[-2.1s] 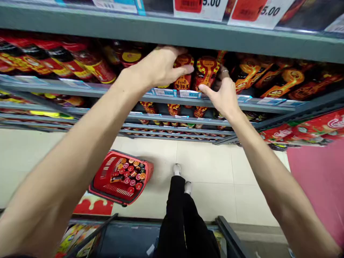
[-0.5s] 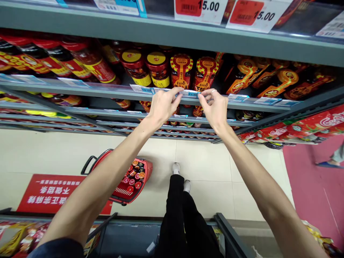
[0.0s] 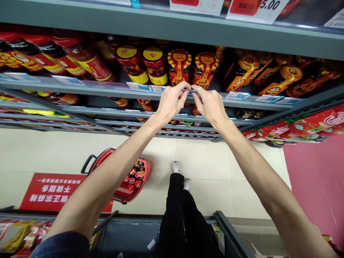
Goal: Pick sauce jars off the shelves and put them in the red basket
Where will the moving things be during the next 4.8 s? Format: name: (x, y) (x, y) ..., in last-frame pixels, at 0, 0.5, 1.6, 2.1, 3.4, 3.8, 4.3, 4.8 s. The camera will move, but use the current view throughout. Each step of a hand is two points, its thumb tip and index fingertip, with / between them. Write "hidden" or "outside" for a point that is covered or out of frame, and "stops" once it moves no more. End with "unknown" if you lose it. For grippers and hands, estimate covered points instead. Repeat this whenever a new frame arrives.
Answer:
sauce jar with yellow-and-red patterned lid: (205, 70) (205, 70) (205, 70) (205, 70) (205, 70) (205, 70) (205, 68) (223, 77)
left hand: (190, 91)/(192, 89) (178, 89)/(178, 88) (179, 90)/(179, 88) (180, 88)/(178, 89) (179, 88)/(177, 89) (178, 90)/(177, 89) (183, 174)/(185, 172) (174, 212)/(175, 212)
right hand: (194, 95)/(190, 87) (197, 91)/(196, 90) (198, 90)/(199, 90) (199, 91)/(199, 93) (200, 92)/(197, 92) (199, 92)/(198, 91) (194, 83)/(211, 64) (200, 95)/(239, 66)

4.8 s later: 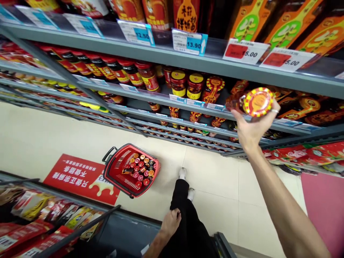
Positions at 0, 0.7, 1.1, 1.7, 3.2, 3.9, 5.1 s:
sauce jar with yellow-and-red patterned lid: (252, 103) outside outside outside (183, 161) (202, 134) (203, 120)
left hand: (181, 214)/(182, 214) outside outside outside/(110, 251) (181, 163)/(183, 158) (190, 128)/(193, 121) (194, 115)/(196, 109)
right hand: (230, 113)/(264, 96) outside/(198, 256) outside/(123, 257) outside/(136, 239) (183, 162)/(186, 156) (200, 138)/(207, 126) (200, 122)/(204, 113)

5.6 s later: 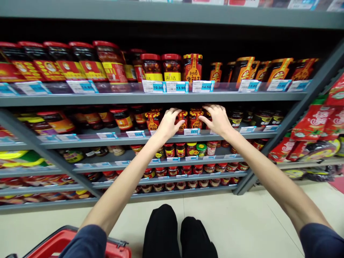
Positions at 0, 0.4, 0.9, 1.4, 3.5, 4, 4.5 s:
right hand: (200, 118)/(202, 107) (206, 119)/(204, 112) (196, 119)/(195, 112) (197, 119)/(196, 112) (201, 255)/(198, 255) (195, 252)/(193, 251) (195, 252)/(194, 250)

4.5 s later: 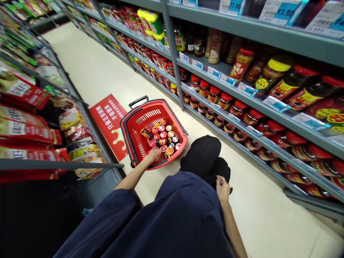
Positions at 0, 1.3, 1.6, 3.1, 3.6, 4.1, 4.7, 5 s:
red-lidded sauce jar with white label: (156, 156) (232, 163) (225, 168) hidden hidden (249, 189) (240, 181) (238, 179)
left hand: (166, 158)/(165, 153) (226, 167)/(226, 153) (223, 171)/(227, 162) unknown
right hand: (218, 179)/(217, 177) (227, 182)/(245, 166) (226, 182)/(234, 168) unknown

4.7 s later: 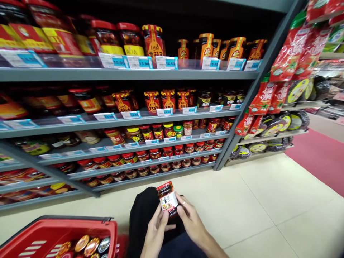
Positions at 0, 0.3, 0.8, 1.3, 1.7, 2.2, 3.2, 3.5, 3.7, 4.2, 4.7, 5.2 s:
red-lidded sauce jar with white label: (168, 199) (167, 199) (162, 204) (153, 214) (135, 214) (142, 211) (168, 204) (166, 205) (166, 206) (158, 209) (137, 163) (162, 191)
left hand: (168, 208)/(166, 198) (167, 208)/(164, 197) (163, 214)/(161, 200) (150, 224)/(153, 208) (133, 228)/(134, 208) (140, 223)/(141, 206) (168, 212)/(166, 202) (168, 213)/(165, 203) (166, 216)/(163, 205) (156, 218)/(156, 206) (134, 169)/(136, 159) (163, 202)/(157, 188)
right hand: (178, 207)/(176, 191) (176, 207)/(174, 192) (173, 213)/(171, 197) (167, 215)/(162, 203) (162, 224)/(161, 220) (164, 217)/(169, 230) (199, 225)/(198, 227) (194, 221)/(192, 220) (195, 215)/(193, 215) (193, 216)/(194, 223) (164, 171)/(163, 174) (192, 213)/(187, 209)

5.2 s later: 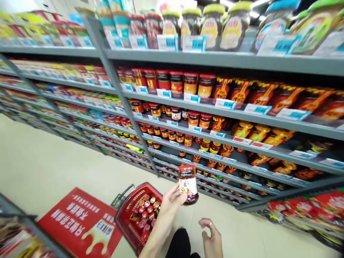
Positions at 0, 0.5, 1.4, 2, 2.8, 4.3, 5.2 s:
red-lidded sauce jar with white label: (188, 184) (152, 192) (158, 157) (170, 127) (171, 124) (174, 123) (174, 122)
left hand: (186, 193)/(184, 180) (138, 209)/(149, 187) (148, 170)/(159, 153) (166, 130)/(168, 124) (166, 128)/(169, 120) (168, 116)/(168, 112) (160, 126)/(161, 126)
right hand: (204, 234)/(200, 225) (198, 253)/(194, 245) (150, 160)/(160, 142) (165, 130)/(170, 120) (168, 128)/(170, 120) (170, 124)/(174, 116) (169, 129)/(171, 128)

